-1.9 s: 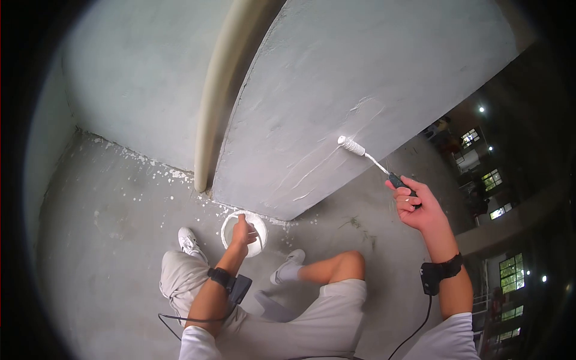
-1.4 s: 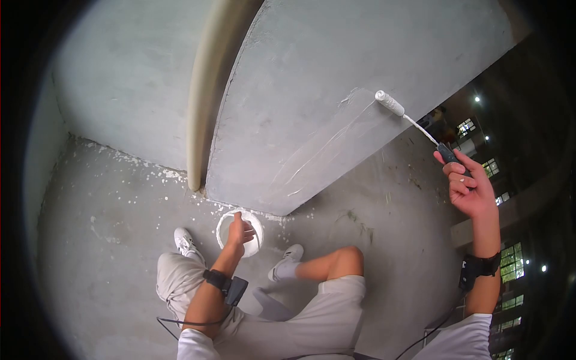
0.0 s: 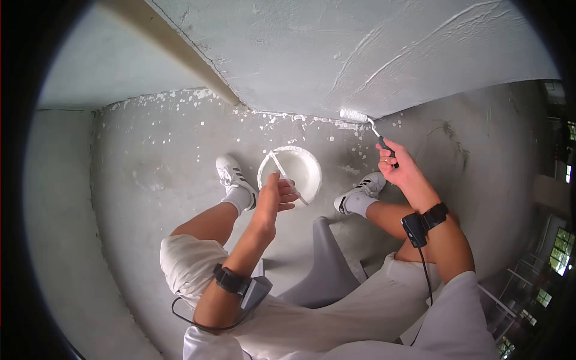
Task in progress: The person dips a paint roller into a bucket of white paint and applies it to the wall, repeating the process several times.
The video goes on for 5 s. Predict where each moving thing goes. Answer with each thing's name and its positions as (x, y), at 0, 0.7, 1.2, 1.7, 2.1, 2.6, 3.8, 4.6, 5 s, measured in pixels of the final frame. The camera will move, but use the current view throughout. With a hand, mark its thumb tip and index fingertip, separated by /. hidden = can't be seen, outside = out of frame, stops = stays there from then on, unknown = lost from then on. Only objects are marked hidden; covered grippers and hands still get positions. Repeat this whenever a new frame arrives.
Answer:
small paint roller with dark handle: (373, 128) (462, 135) hidden hidden (548, 153) (426, 128) (341, 116) (344, 116) (357, 114)
white paint bucket: (290, 177) (273, 201) (276, 198) (272, 203) (276, 199) (284, 201) (302, 191) (303, 197) (304, 197)
left hand: (277, 172)/(294, 184) (274, 179)/(292, 193) (273, 176)/(291, 190) (275, 175)/(294, 186) (272, 178)/(291, 193) (284, 184)/(298, 198) (309, 188)/(316, 203) (309, 192)/(315, 207) (308, 192)/(313, 208)
right hand: (384, 139)/(381, 145) (491, 175)/(479, 178) unknown

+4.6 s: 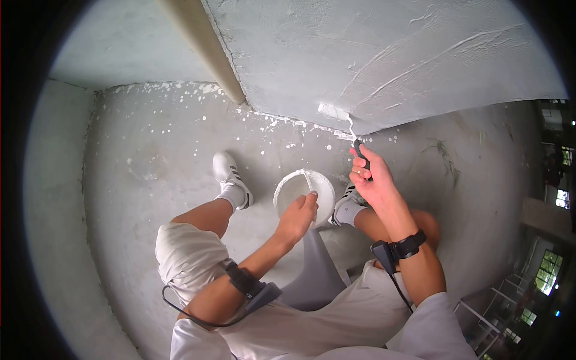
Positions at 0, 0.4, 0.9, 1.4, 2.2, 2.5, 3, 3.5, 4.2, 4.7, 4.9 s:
small paint roller with dark handle: (351, 125) (366, 124) (408, 122) (540, 146) hidden hidden hidden (423, 129) (348, 127) (343, 128) (349, 133)
white paint bucket: (304, 198) (305, 199) (294, 204) (287, 208) (283, 212) (288, 206) (286, 213) (284, 205) (310, 191) (308, 190) (305, 190)
left hand: (312, 194)/(315, 209) (310, 194)/(313, 210) (305, 189)/(311, 208) (298, 185)/(305, 206) (299, 184)/(306, 204) (299, 180)/(307, 200) (299, 185)/(306, 206) (293, 190)/(301, 209) (305, 192)/(309, 210) (307, 190)/(310, 206) (310, 190)/(312, 206)
right hand: (363, 147)/(356, 152) (378, 156)/(371, 161) (438, 175)/(422, 177) (550, 242)/(528, 235) unknown

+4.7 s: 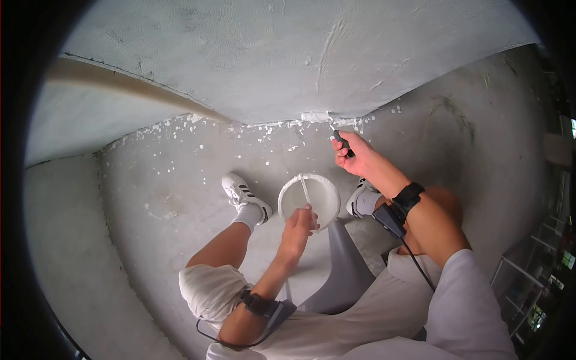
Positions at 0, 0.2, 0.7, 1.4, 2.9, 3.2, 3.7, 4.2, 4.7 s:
small paint roller with dark handle: (330, 125) (338, 127) (352, 125) (363, 127) (332, 126) (336, 123) (340, 121) (348, 143) hidden
white paint bucket: (309, 202) (305, 204) (324, 197) (320, 197) (314, 206) (315, 205) (309, 205) (285, 222) (288, 224)
left hand: (306, 205)/(315, 217) (309, 205)/(317, 217) (323, 203)/(329, 214) (324, 200)/(328, 211) (317, 207)/(322, 218) (319, 204)/(324, 216) (309, 202)/(315, 213) (292, 204)/(302, 215) (296, 200)/(304, 215)
right hand: (339, 133)/(335, 140) (346, 135)/(346, 140) (354, 135)/(355, 140) (362, 135)/(363, 138) (340, 135)/(339, 141) (347, 133)/(347, 139) (357, 138)/(352, 144) (405, 184)/(379, 173) unknown

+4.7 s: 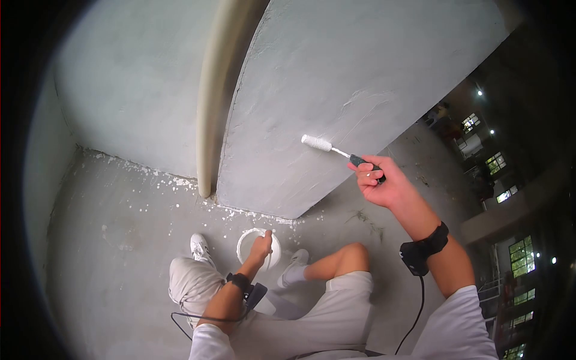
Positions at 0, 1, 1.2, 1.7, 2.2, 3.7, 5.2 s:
small paint roller with dark handle: (340, 152) (410, 113) (386, 137) (336, 181) (312, 200) (421, 139) (316, 200)
white paint bucket: (258, 249) (258, 251) (260, 250) (266, 248) (272, 242) (265, 249) (266, 242)
right hand: (365, 157)/(352, 164) (449, 125)/(429, 131) (418, 141)/(403, 148) (356, 186)/(346, 191) (321, 204)/(320, 207) (449, 159)/(435, 161) (325, 203)/(322, 207)

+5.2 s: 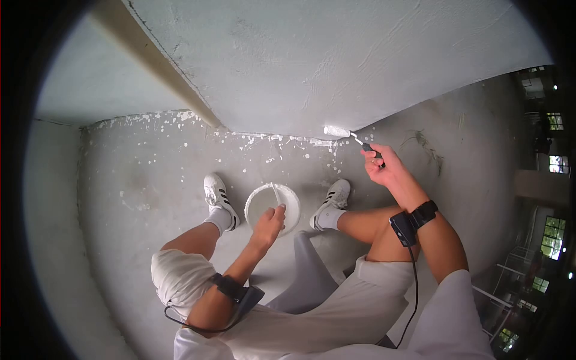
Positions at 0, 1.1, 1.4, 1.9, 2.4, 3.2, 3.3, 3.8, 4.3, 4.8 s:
small paint roller with dark handle: (356, 138) hidden hidden hidden hidden (549, 93) (547, 83) hidden outside (506, 89)
white paint bucket: (273, 210) (261, 219) (268, 215) (273, 222) (269, 216) (269, 221) (269, 220) (264, 221) (261, 220) (268, 224)

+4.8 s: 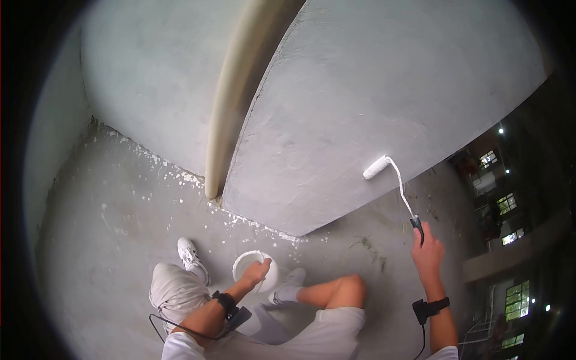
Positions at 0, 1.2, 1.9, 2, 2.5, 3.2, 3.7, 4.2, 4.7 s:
small paint roller with dark handle: (400, 184) (376, 184) (298, 159) (280, 150) (332, 177) (342, 196) (268, 168) (348, 207) (303, 201)
right hand: (418, 231)/(422, 226) (398, 230)/(403, 227) (324, 203)/(332, 197) (307, 192)/(315, 185) (356, 220)/(362, 214) (359, 237)/(365, 235) (296, 201)/(302, 195) (370, 240)/(376, 233) (329, 228)/(333, 219)

